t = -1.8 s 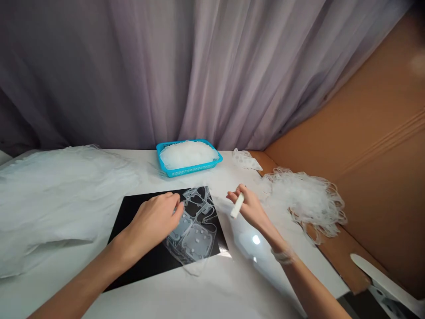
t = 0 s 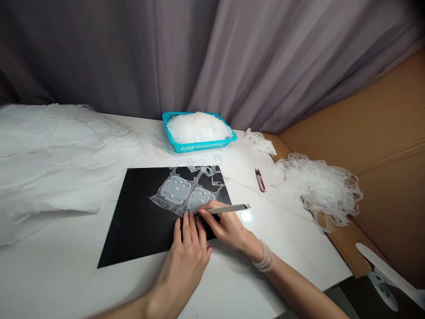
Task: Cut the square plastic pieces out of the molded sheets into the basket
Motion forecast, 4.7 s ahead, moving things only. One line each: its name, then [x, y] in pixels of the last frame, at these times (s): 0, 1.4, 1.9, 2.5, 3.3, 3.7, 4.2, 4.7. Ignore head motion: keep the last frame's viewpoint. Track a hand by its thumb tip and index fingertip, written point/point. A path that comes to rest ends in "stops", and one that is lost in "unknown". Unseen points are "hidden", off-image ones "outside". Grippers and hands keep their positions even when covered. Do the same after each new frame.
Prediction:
white craft knife: [222, 209] [267, 161] [270, 171] [238, 185] [242, 205] [307, 234] [312, 209] [299, 202]
small molded plastic sheet remnant: [189, 191] [204, 192] [209, 194] [209, 198] [211, 186] [211, 173] stops
square translucent plastic piece: [201, 199] [228, 175] [225, 184] [208, 208] [191, 196] [206, 206] [209, 208] [211, 206]
left hand: [207, 243]/[200, 219] [204, 245]/[199, 220] [209, 195]/[209, 214] [214, 195]/[213, 199] [184, 182]/[187, 185] [195, 192]/[196, 192] [206, 183]/[209, 181] [186, 178]/[209, 180]
right hand: [203, 210]/[200, 218] [240, 165]/[235, 166] [242, 171]/[234, 173] [205, 187]/[225, 186] [225, 177]/[241, 188] [226, 199]/[259, 204] [231, 189]/[260, 201] [228, 184]/[256, 196]

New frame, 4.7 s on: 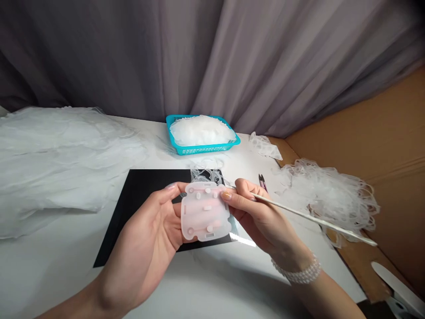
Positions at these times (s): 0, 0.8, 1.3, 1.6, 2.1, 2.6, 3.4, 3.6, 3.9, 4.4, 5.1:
white craft knife: [299, 214] [209, 117] [240, 186] [241, 200] [218, 193] [221, 210] [261, 164] [274, 162] [273, 174] [230, 196] [232, 199]
small molded plastic sheet remnant: [207, 175] [207, 175] [198, 193] [200, 194] [198, 185] [200, 187] [208, 192] [207, 193] [207, 201] [213, 198] [201, 196]
square translucent plastic piece: [193, 188] [193, 188] [194, 191] [196, 192] [193, 190] [193, 190] [225, 172] [233, 170] [213, 177] [187, 210] [171, 188]
left hand: [180, 182]/[203, 184] [176, 179]/[179, 172] [176, 196]/[188, 189] [197, 226]/[199, 205] [199, 224]/[197, 205] [199, 226]/[197, 205] [199, 228]/[198, 205] [198, 227]/[198, 206] [195, 183]/[204, 197] [196, 198]/[207, 188] [176, 171]/[181, 173]
right hand: [223, 190]/[254, 204] [203, 109]/[212, 116] [215, 174]/[203, 182] [210, 193]/[205, 196] [197, 196]/[195, 202] [200, 204]/[194, 208] [236, 165]/[229, 165] [253, 155]/[248, 158] [234, 170]/[225, 169] [199, 183]/[219, 191] [208, 180]/[225, 186]

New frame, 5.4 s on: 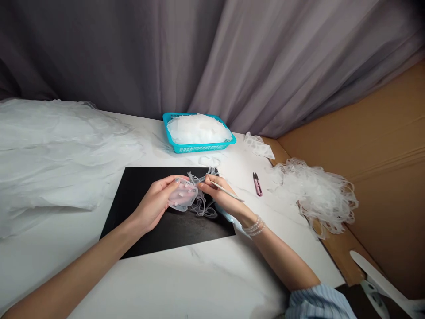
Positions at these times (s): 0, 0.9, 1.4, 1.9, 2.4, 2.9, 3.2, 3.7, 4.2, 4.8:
white craft knife: [226, 191] [224, 216] [283, 234] [278, 234] [295, 231] [303, 227] [302, 234] [301, 236] [298, 233] [305, 236]
small molded plastic sheet remnant: [204, 198] [207, 195] [213, 193] stops
square translucent plastic piece: [182, 193] [181, 209] [188, 195] [197, 194] [191, 185] [197, 190] [198, 189] [198, 189] [197, 191] [211, 194]
left hand: [185, 177]/[189, 178] [200, 207]/[198, 188] [199, 190]/[199, 190] [204, 194]/[204, 195] [185, 193]/[194, 202] [183, 198]/[198, 218] [177, 198]/[200, 219] [180, 197]/[202, 217] [190, 191]/[198, 196] [204, 199]/[215, 195]
right hand: [198, 183]/[215, 187] [204, 188]/[219, 194] [214, 195]/[247, 204] [217, 202]/[256, 222] [226, 189]/[252, 203] [216, 211]/[250, 209] [214, 217]/[251, 209] [215, 220]/[246, 213] [221, 202]/[254, 209] [224, 198]/[260, 209]

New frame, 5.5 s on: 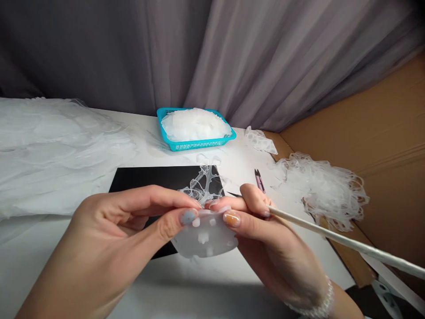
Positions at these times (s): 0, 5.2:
white craft knife: [332, 236] [206, 168]
left hand: [189, 210]/[186, 208] outside
right hand: [222, 212]/[261, 219] [167, 132]/[164, 150]

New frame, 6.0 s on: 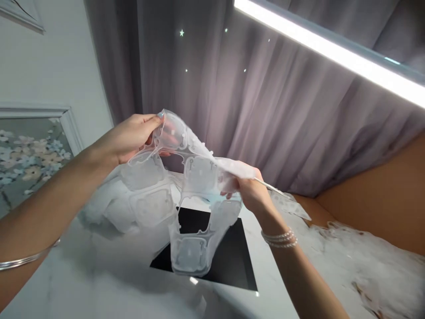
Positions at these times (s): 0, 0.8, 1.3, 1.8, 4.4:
white craft knife: [272, 188] [294, 211] [243, 234] [248, 233] [277, 272]
large molded plastic sheet: [189, 191] [189, 230] [201, 254] [198, 253] [197, 257]
left hand: [163, 116]/[170, 128] [177, 152]/[177, 166] [191, 213]/[189, 206] [229, 256]/[229, 240] [179, 317]/outside
right hand: [226, 166]/[221, 169] [243, 195]/[235, 211] [229, 228]/[236, 236] [239, 220]/[239, 230] [253, 257]/[265, 261]

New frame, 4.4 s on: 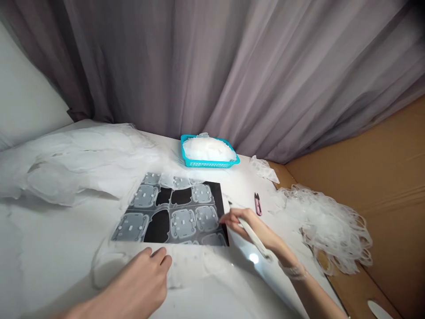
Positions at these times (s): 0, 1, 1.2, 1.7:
white craft knife: [251, 234] [212, 181] [218, 193] [221, 199]
left hand: [147, 281]/[153, 285] [205, 278]/[208, 272] [213, 280]/[211, 263] [199, 224]/[198, 205]
right hand: [229, 222]/[240, 225] [208, 184]/[213, 181] [212, 189]/[219, 189] [206, 192]/[200, 191]

